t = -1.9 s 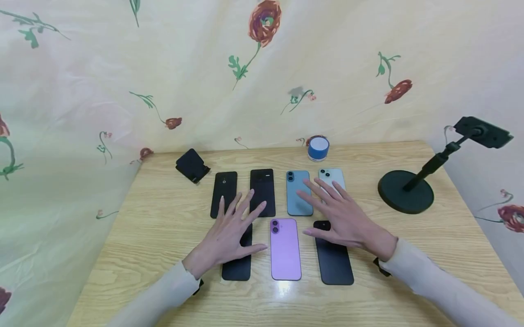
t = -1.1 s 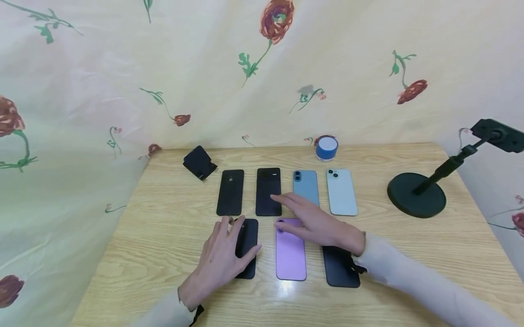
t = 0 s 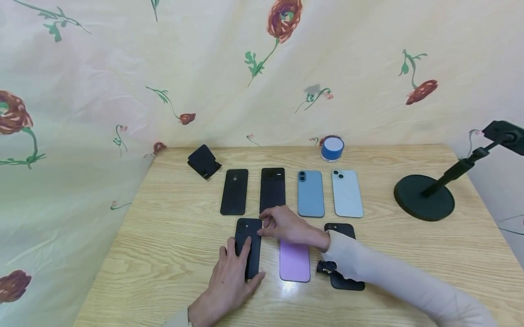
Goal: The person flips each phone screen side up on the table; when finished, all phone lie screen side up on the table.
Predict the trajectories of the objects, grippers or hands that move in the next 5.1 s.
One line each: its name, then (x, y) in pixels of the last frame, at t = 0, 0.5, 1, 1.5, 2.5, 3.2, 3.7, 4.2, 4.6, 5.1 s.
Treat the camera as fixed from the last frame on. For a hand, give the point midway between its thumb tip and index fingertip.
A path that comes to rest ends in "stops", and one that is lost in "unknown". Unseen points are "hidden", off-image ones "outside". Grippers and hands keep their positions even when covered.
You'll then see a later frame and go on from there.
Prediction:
left hand: (266, 257) (264, 256) (261, 255) (262, 254) (247, 247) (245, 247) (247, 243) (267, 243) (290, 251) (302, 262)
right hand: (268, 225) (267, 228) (269, 225) (264, 229) (264, 231) (263, 232) (268, 231) (294, 226) (307, 227) (312, 225)

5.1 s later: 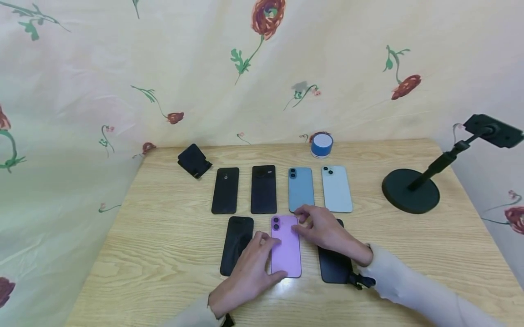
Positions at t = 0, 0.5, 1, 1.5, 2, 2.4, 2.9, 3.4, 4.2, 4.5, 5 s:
left hand: (292, 258) (297, 259) (303, 257) (304, 256) (304, 255) (302, 252) (298, 249) (294, 246) (283, 242) stops

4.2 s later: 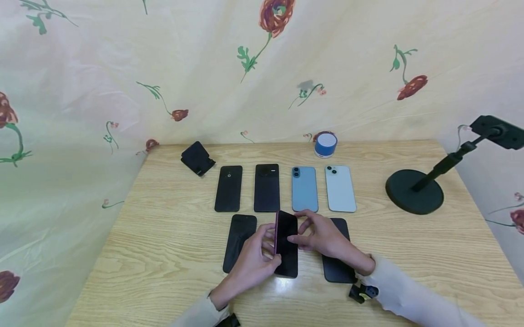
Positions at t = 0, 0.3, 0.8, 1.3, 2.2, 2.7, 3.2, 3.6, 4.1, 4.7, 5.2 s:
left hand: (287, 241) (286, 242) (284, 243) (284, 244) (285, 243) (299, 243) (319, 244) (339, 255) (350, 257) (358, 262) (361, 265)
right hand: (301, 226) (302, 227) (304, 228) (304, 228) (305, 227) (310, 226) (327, 223) (343, 218) (353, 219) stops

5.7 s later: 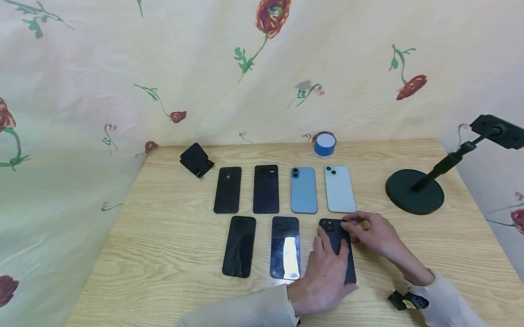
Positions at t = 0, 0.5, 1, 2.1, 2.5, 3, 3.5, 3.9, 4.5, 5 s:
left hand: (362, 265) (362, 265) (363, 264) (362, 262) (359, 259) (353, 255) (345, 251) (336, 247) (332, 251) (331, 251)
right hand: (352, 222) (353, 222) (356, 223) (356, 221) (354, 221) (350, 231) stops

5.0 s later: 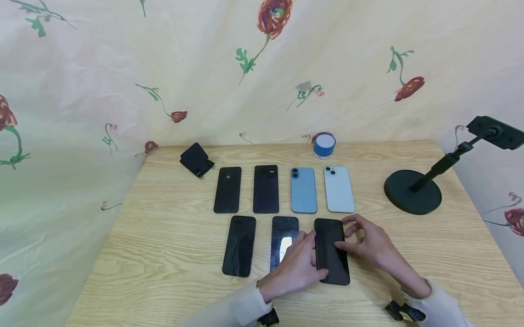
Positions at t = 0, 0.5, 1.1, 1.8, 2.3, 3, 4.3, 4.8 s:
left hand: (330, 250) (330, 248) (330, 242) (286, 219) (244, 203) (233, 195) (241, 195) (242, 196)
right hand: (347, 233) (348, 233) (348, 231) (321, 218) (294, 205) (260, 185) (245, 172) (245, 173)

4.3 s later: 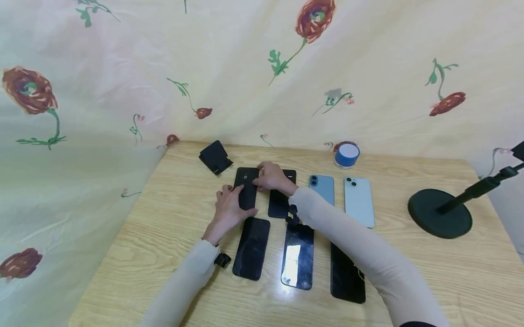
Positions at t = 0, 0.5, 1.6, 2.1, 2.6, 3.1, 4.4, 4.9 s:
left hand: (258, 197) (259, 198) (260, 193) (259, 191) (261, 189) (255, 187) (244, 190) (246, 192)
right hand: (264, 174) (264, 175) (269, 169) (267, 173) (267, 180) (265, 184) stops

